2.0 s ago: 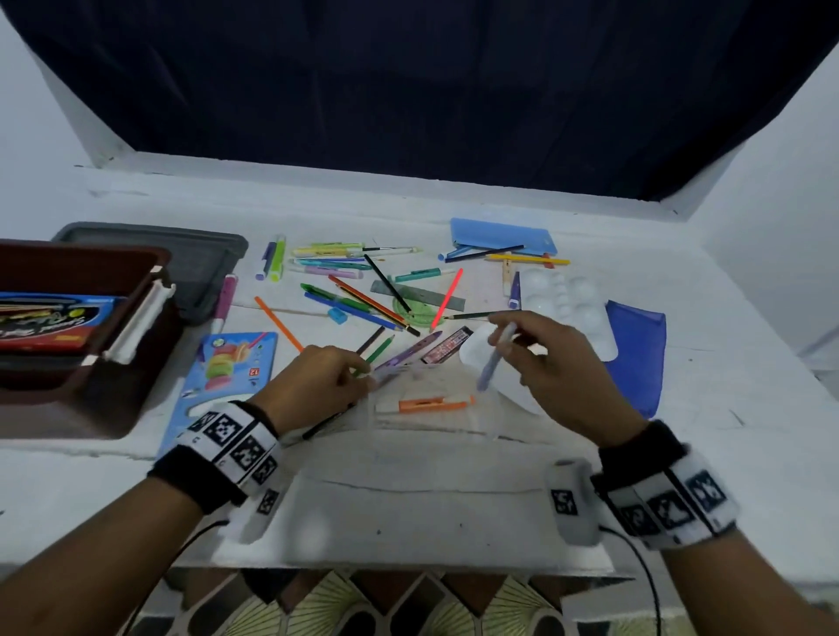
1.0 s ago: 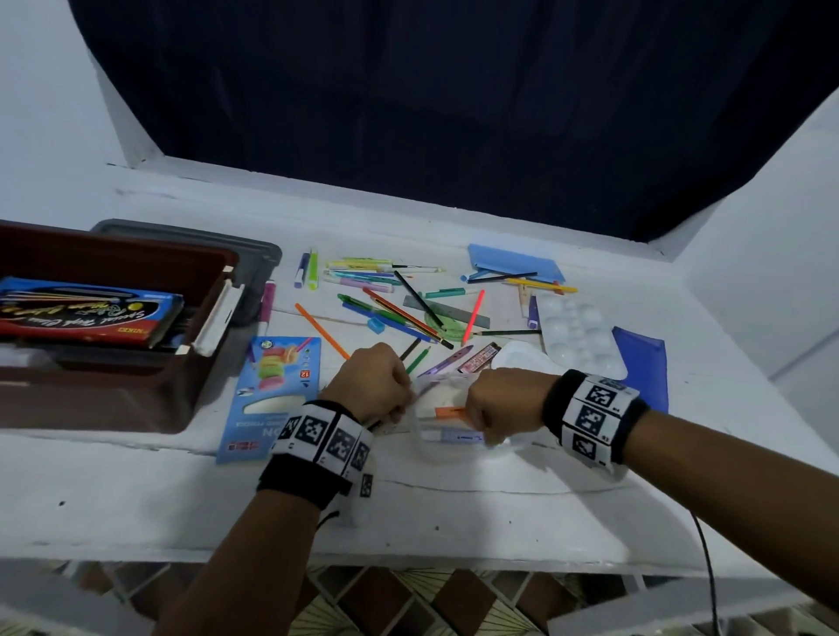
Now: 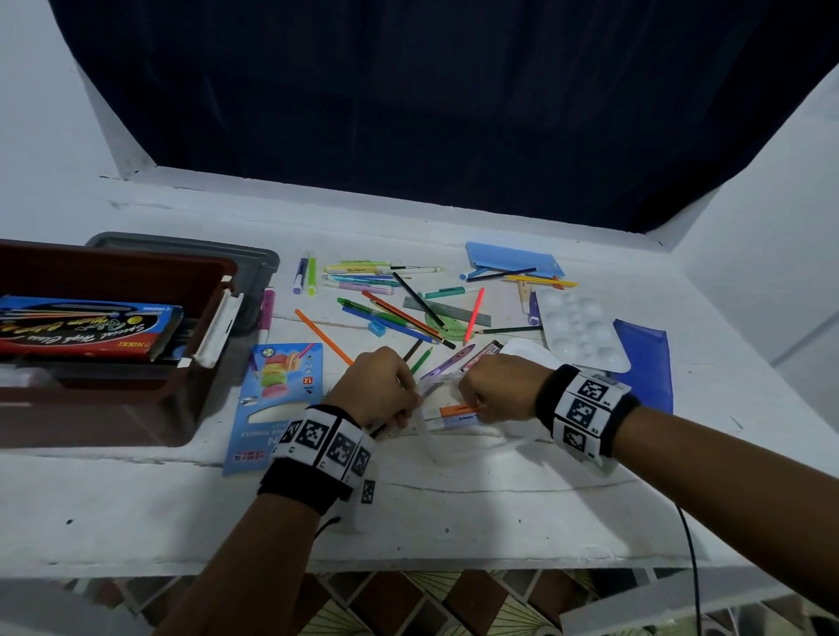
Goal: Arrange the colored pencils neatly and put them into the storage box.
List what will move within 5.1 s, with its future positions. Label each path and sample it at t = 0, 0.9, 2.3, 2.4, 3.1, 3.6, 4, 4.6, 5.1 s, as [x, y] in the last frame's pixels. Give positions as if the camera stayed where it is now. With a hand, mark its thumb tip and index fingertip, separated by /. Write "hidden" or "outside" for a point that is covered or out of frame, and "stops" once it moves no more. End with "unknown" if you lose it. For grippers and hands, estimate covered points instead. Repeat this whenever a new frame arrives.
light green highlighter: [367, 264] [367, 264] [422, 256] [448, 266] [556, 394] [556, 416] [548, 409] [497, 412] [473, 437]
pale pink-lilac highlighter: [370, 287] hidden [368, 285] [374, 281] [487, 415] [495, 426] [496, 427] [465, 431] [465, 431]
left hand: [416, 394]/[410, 397] [373, 287]/[372, 299] [350, 284]/[344, 280] [359, 280]/[350, 278] [466, 403]/[464, 398] [469, 427]/[485, 414] [469, 431]/[485, 414] [436, 372]/[416, 380] [427, 368]/[426, 377]
right hand: [481, 412]/[482, 408] [448, 295]/[451, 302] [446, 272]/[442, 269] [468, 286]/[467, 284] [569, 431]/[567, 427] [564, 452]/[564, 447] [559, 446]/[558, 439] [530, 419]/[521, 408] [508, 427]/[496, 423]

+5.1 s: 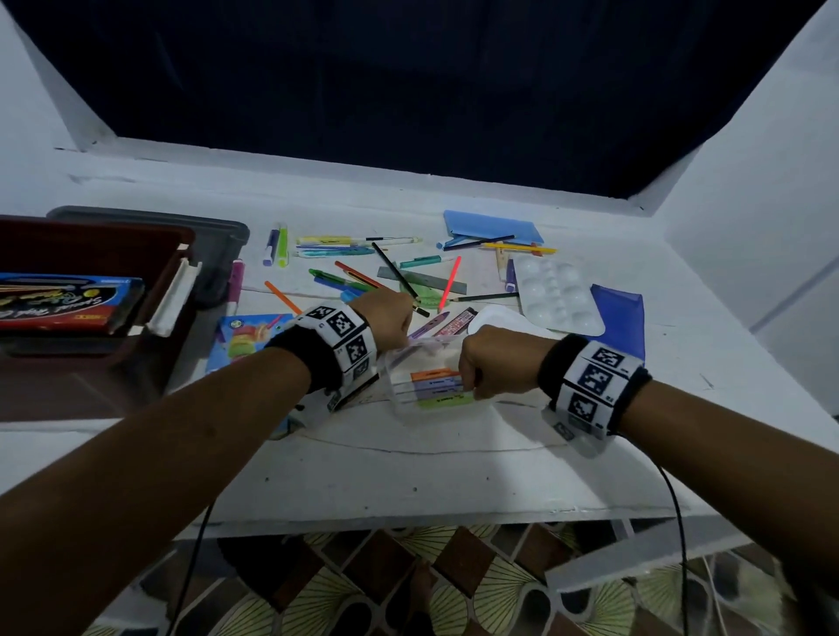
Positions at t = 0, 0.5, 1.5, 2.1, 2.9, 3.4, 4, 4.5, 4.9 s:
teal highlighter: [419, 262] [419, 262] [419, 262] [405, 264] [412, 242] [457, 260] [521, 361] [550, 410] [539, 411]
pale yellow highlighter: [324, 241] [324, 241] [324, 241] [324, 241] [338, 245] [370, 236] [463, 322] [459, 351] [450, 364]
left hand: [397, 334]/[394, 343] [401, 334]/[398, 339] [376, 282]/[382, 295] [342, 292]/[351, 288] [323, 244]/[318, 241] [348, 233]/[378, 216] [446, 315]/[458, 308] [436, 347]/[437, 343] [432, 352]/[438, 341]
right hand: [477, 390]/[465, 386] [477, 395]/[467, 402] [441, 280]/[444, 290] [425, 259]/[409, 261] [423, 230]/[409, 236] [461, 255]/[455, 243] [526, 360]/[521, 343] [552, 410]/[552, 390] [545, 409]/[542, 390]

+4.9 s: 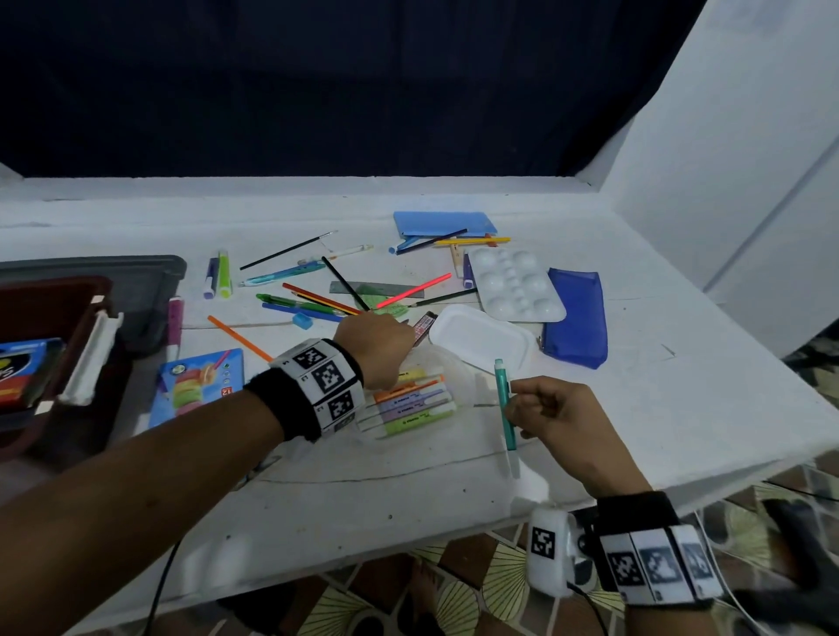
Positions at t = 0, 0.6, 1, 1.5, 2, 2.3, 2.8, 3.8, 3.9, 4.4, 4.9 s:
teal highlighter: [506, 413] [479, 380] [387, 393] [377, 402] [381, 407] [401, 395] stops
pale yellow highlighter: [412, 376] [408, 379] hidden hidden hidden [389, 387] stops
magenta highlighter: [174, 327] [174, 327] [174, 327] [174, 327] [174, 327] [174, 327] [182, 305] [201, 294] [214, 284] [335, 240] [404, 253]
neon yellow-green highlighter: [223, 274] [223, 274] [223, 274] [223, 274] [223, 274] [223, 274] [223, 274] [220, 277] [221, 243] [344, 215] [462, 244]
left hand: [391, 368]/[395, 356] [397, 384]/[385, 372] [348, 368]/[334, 375] [344, 374]/[339, 377] [344, 372]/[336, 381] [342, 371]/[337, 381] [212, 319]/[204, 315] [189, 307]/[181, 305] [194, 299]/[195, 307] [298, 245]/[306, 250] [388, 262]/[390, 276]
right hand: [511, 411]/[504, 392] [486, 375]/[474, 370] [397, 380]/[384, 380] [394, 378]/[392, 384] [397, 377]/[395, 385] [389, 376]/[380, 379] [304, 272]/[310, 279] [220, 274]/[211, 273] [218, 240]/[212, 238] [341, 197]/[338, 194] [478, 225]/[472, 225]

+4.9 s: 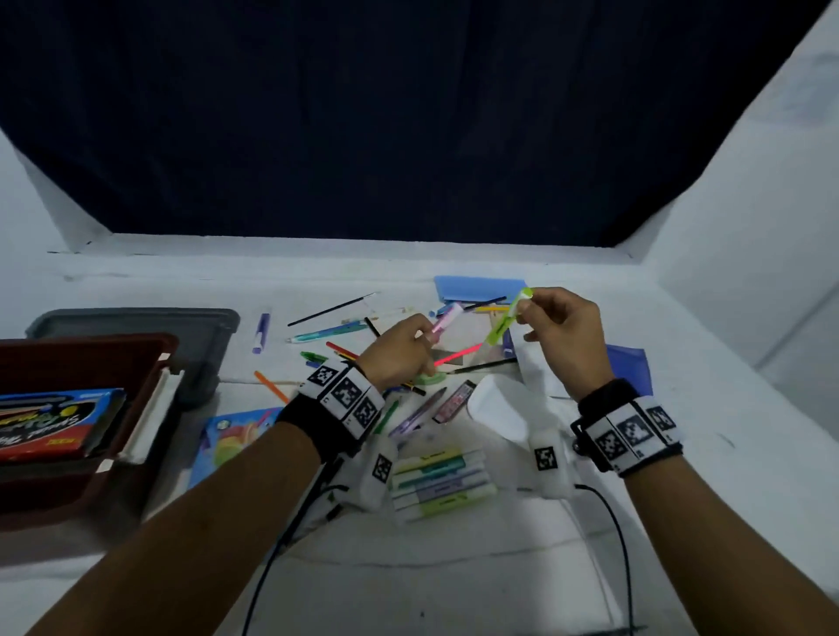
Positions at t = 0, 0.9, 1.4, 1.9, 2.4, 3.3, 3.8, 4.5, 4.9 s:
magenta highlighter: [446, 320] [435, 446] [440, 493] [458, 480] [451, 478] hidden hidden hidden hidden
neon yellow-green highlighter: [507, 319] [516, 451] [546, 456] [541, 457] [533, 454] [425, 509] [438, 496] [451, 496] [452, 493]
left hand: [434, 334]/[435, 347] [438, 442]/[417, 417] [428, 478]/[422, 478] [438, 473]/[439, 467] [439, 490]/[436, 464] [385, 446]/[378, 453] stops
right hand: [525, 303]/[520, 304] [553, 442]/[544, 443] [595, 461]/[593, 453] [590, 464]/[588, 457] [583, 454]/[579, 456] [414, 513]/[418, 492] [437, 481]/[434, 489] [424, 506]/[424, 492] [422, 500]/[418, 489]

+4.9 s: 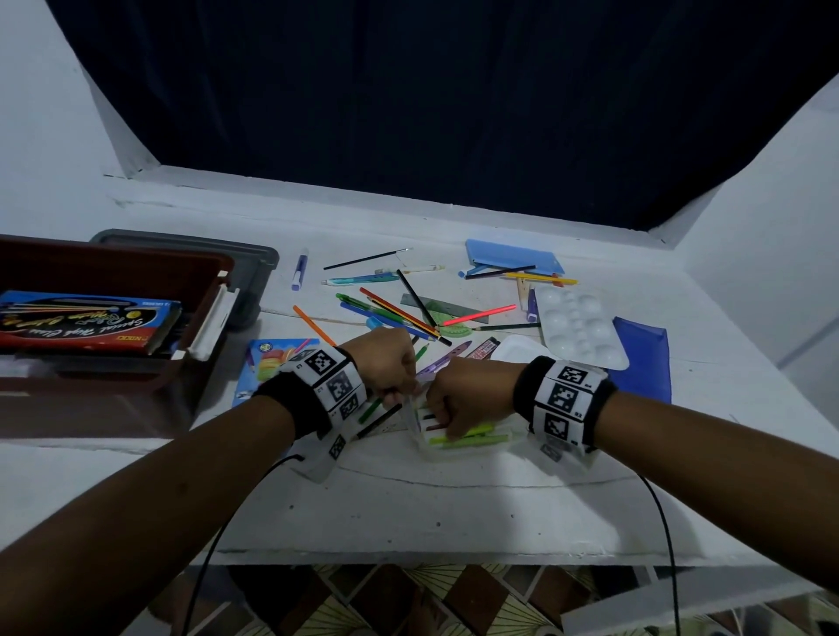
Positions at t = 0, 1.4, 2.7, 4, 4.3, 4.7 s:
purple highlighter: [299, 270] [299, 270] [362, 267] [497, 308] [483, 298] [474, 322]
purple highlighter: [532, 304] hidden hidden [543, 295] [546, 285] [548, 315]
white paint palette: [581, 328] [581, 328] [581, 328] [608, 308] [603, 316] [596, 328]
left hand: [415, 387]/[407, 390] [342, 315]/[340, 304] [348, 276]/[341, 280] [483, 299]/[478, 300] [465, 289]/[461, 298] [452, 311]/[449, 324]
right hand: [446, 431]/[442, 422] [417, 292]/[411, 280] [433, 303]/[424, 295] [530, 314]/[547, 311] [548, 288]/[570, 311] [571, 336]/[566, 353]

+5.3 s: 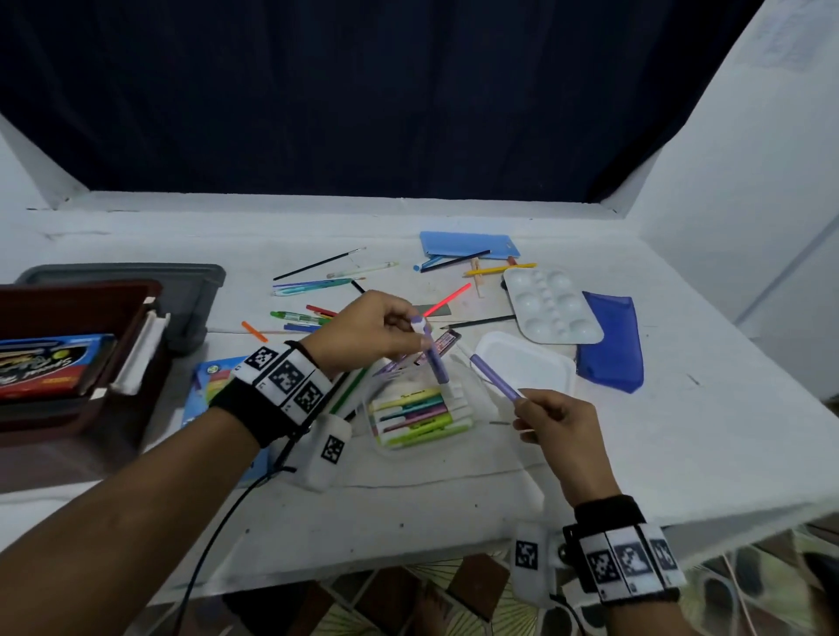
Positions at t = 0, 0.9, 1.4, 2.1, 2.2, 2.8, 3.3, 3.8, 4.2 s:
purple highlighter: [434, 359] [425, 389] [420, 390] [415, 401] stops
purple highlighter: [494, 376] [499, 399] [503, 385] [417, 391] stops
left hand: [428, 343]/[425, 339] [448, 380]/[443, 373] [451, 381]/[442, 372] [375, 370]/[384, 373] [374, 368]/[385, 370] [372, 371]/[384, 372] [403, 356]/[398, 364] [451, 297]/[449, 303] [495, 283]/[480, 279]
right hand: [521, 403]/[513, 399] [522, 417]/[513, 425] [528, 412]/[518, 415] [456, 388]/[448, 385] [452, 386]/[444, 381] [454, 386]/[451, 384] [468, 367]/[467, 372] [539, 340]/[531, 319] [543, 346]/[531, 331]

